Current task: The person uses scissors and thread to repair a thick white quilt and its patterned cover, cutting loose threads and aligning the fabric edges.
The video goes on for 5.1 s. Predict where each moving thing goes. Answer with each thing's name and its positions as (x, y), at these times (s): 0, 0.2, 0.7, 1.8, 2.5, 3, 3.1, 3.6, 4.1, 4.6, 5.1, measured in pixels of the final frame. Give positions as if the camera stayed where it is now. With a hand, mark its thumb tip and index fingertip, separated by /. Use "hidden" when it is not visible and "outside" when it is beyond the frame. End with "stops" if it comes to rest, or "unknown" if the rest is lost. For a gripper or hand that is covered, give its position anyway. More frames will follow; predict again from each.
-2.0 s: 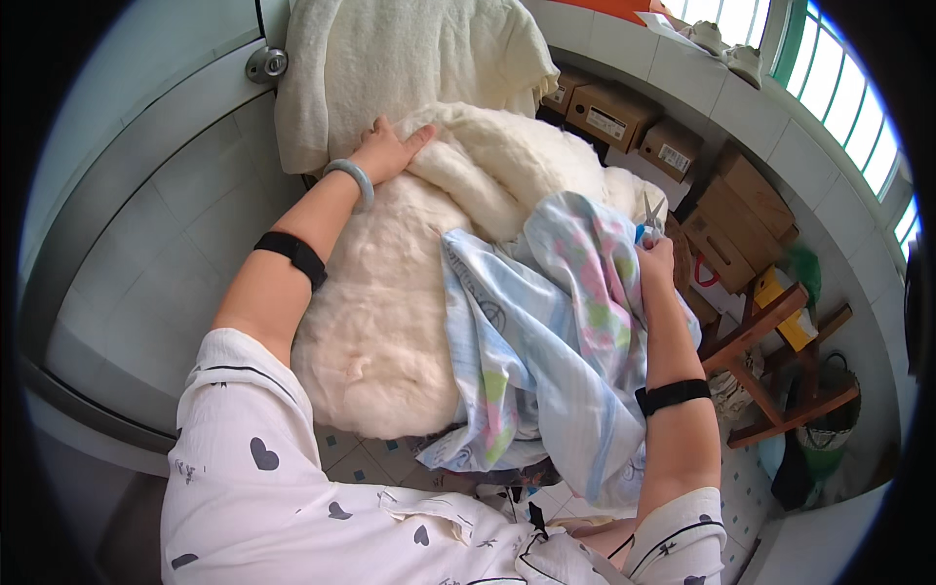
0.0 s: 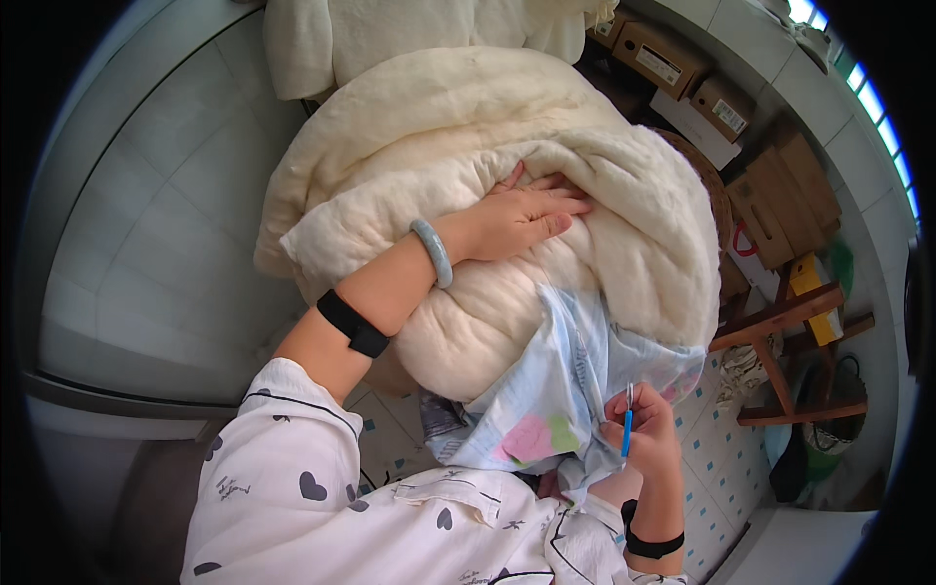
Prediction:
blue and white scissors: (629, 414) (684, 460) (639, 497) (579, 273) (605, 265) (588, 254) (604, 264) (697, 336) (580, 310) (632, 293) (729, 455)
thick white quilt: (526, 263) (521, 263) (544, 260) (493, 258) (495, 260) (500, 260) (501, 260) (509, 256) (524, 255) (542, 247) (556, 251)
blue floral quilt cover: (563, 402) (568, 415) (554, 427) (545, 419) stops
left hand: (569, 227)/(588, 210) (567, 244)/(583, 209) (562, 243)/(577, 202) (542, 257)/(549, 261) (546, 270)/(549, 264) (550, 254)/(561, 241) (552, 251)/(569, 234) (549, 255)/(567, 241) (544, 255)/(564, 243) (549, 252)/(562, 239) (543, 258)/(557, 242)
right hand: (609, 431)/(630, 414) (644, 478)/(664, 461) (632, 502)/(648, 490) (546, 284)/(567, 276) (555, 276)/(581, 265) (550, 256)/(570, 258) (557, 264)/(579, 263) (630, 340)/(663, 336) (580, 328)/(591, 317) (591, 311)/(616, 299) (693, 460)/(716, 449)

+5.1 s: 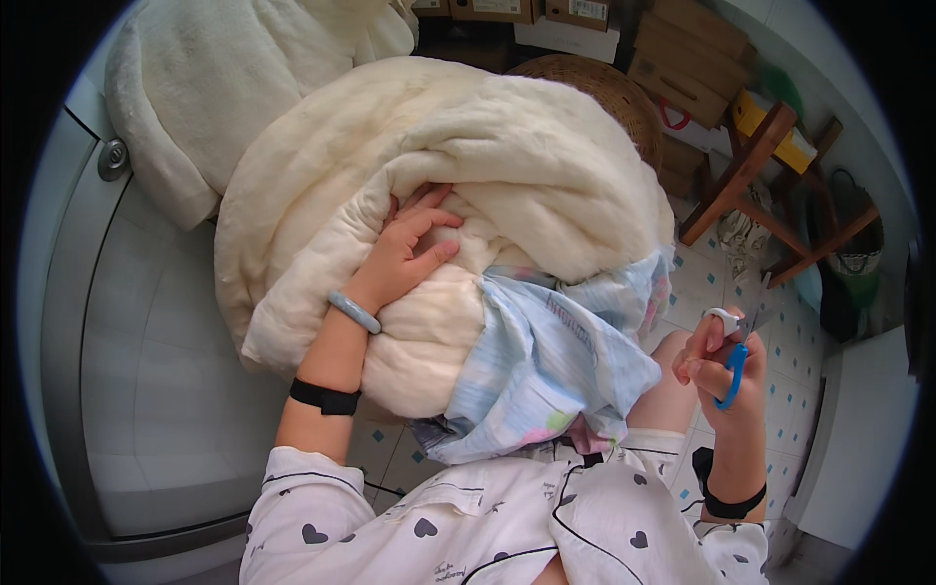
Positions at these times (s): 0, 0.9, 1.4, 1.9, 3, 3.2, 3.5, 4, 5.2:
blue and white scissors: (734, 347) outside (751, 480) (612, 259) (692, 304) (702, 324) (724, 339) (764, 367) (904, 226)
thick white quilt: (461, 234) (542, 215) (561, 250) (516, 227) (543, 347) (518, 354) (510, 357) (569, 352) (535, 413)
blue floral quilt cover: (544, 358) (544, 358) (544, 358) (544, 358) (608, 450) (609, 448) hidden hidden (641, 445)
left hand: (452, 247)/(458, 226) (396, 212)/(406, 196) (425, 233)/(434, 216) (441, 271)/(440, 190) (566, 438)/(581, 391) (562, 444)/(574, 394) (563, 452)/(585, 406) (426, 375)/(354, 259) (391, 441)/(382, 411)
right hand: (695, 370)/(717, 346) outside (731, 478)/(744, 481) (588, 275)/(619, 266) (673, 304)/(685, 315) (684, 310)/(697, 327) (663, 320)/(658, 319) (735, 358)/(727, 337) (884, 199)/(867, 158)

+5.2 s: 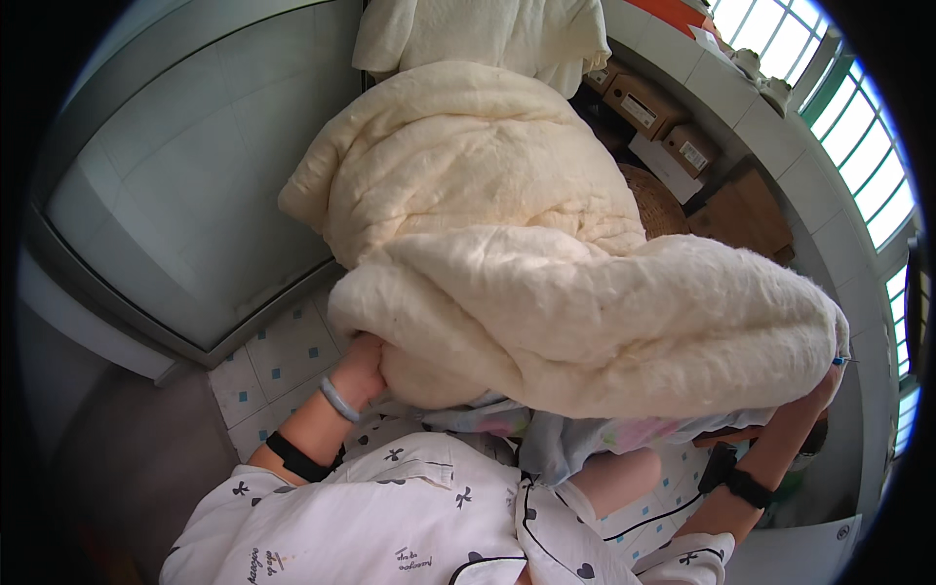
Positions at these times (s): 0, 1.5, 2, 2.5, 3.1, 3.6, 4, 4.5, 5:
blue and white scissors: (841, 360) (584, 119) (725, 197) (618, 255) (708, 362) (692, 395) (673, 399) (655, 299) (737, 408)
thick white quilt: (570, 322) (490, 104) (558, 59) (558, 59) (550, 112) (554, 120) (539, 123) (537, 123) (556, 133)
blue floral quilt cover: (592, 436) (485, 230) (523, 208) (535, 213) (581, 212) (575, 240) (588, 239) (584, 246) (621, 257)
left hand: (394, 321)/(393, 301) (360, 172)/(340, 160) (307, 145)/(286, 145) (576, 113)/(593, 93) (532, 114)/(535, 103) (614, 127)/(620, 122) (588, 159)/(587, 151) (582, 155)/(581, 152) (580, 159)/(580, 144)
right hand: (829, 337)/(826, 311) (578, 116)/(589, 128) (693, 196)/(704, 205) (593, 263)/(625, 261) (677, 363)/(698, 368) (653, 381)/(677, 376) (644, 397)/(663, 385) (653, 309)/(668, 310) (707, 395)/(724, 400)

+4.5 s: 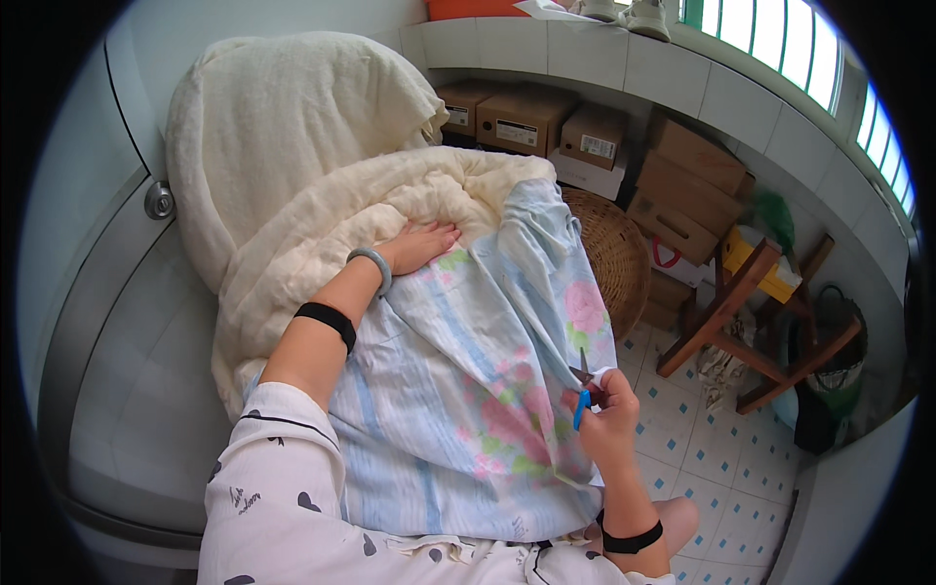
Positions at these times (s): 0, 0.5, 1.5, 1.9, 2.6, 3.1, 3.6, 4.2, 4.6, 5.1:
blue and white scissors: (586, 388) (727, 463) (620, 351) (578, 396) (669, 466) (648, 379) (592, 273) (650, 103) (525, 227) (479, 372)
thick white quilt: (395, 234) (417, 235) (422, 258) (423, 251) (425, 255) (429, 254) (410, 262) (392, 245) (353, 289) (383, 286)
blue floral quilt cover: (475, 380) (508, 393) (503, 399) (491, 402) (523, 397) (500, 396) (475, 408) (487, 356) (420, 394) (441, 413)
left hand: (453, 244)/(458, 232) (452, 253)/(451, 226) (547, 242)/(548, 224) (577, 272)/(592, 234) (540, 234)/(537, 235) (545, 253)/(540, 225) (575, 332)/(556, 300) (348, 314)/(326, 277) (346, 373)/(328, 330) (446, 291)/(461, 269)
right hand: (587, 399)/(607, 392) (683, 467)/(711, 455) (595, 367)/(619, 362) (568, 407)/(584, 404) (630, 477)/(655, 464) (621, 368)/(641, 366) (570, 292)/(601, 291) (626, 127)/(648, 124) (490, 269)/(522, 234) (506, 369)/(497, 361)

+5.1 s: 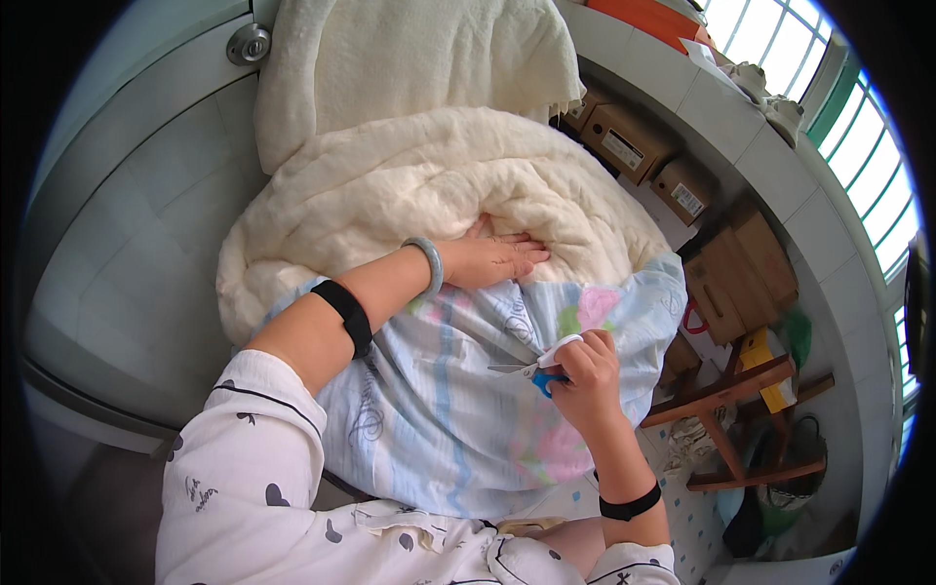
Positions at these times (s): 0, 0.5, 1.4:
blue and white scissors: (538, 370) (608, 491) (668, 353)
thick white quilt: (461, 241) (470, 275) (472, 286)
blue floral quilt cover: (483, 395) (490, 412) (490, 431)
left hand: (530, 277)/(545, 261) (514, 283)/(535, 242) (558, 387)/(583, 345)
right hand: (561, 377)/(564, 369) (588, 485)/(612, 482) (636, 353)/(654, 360)

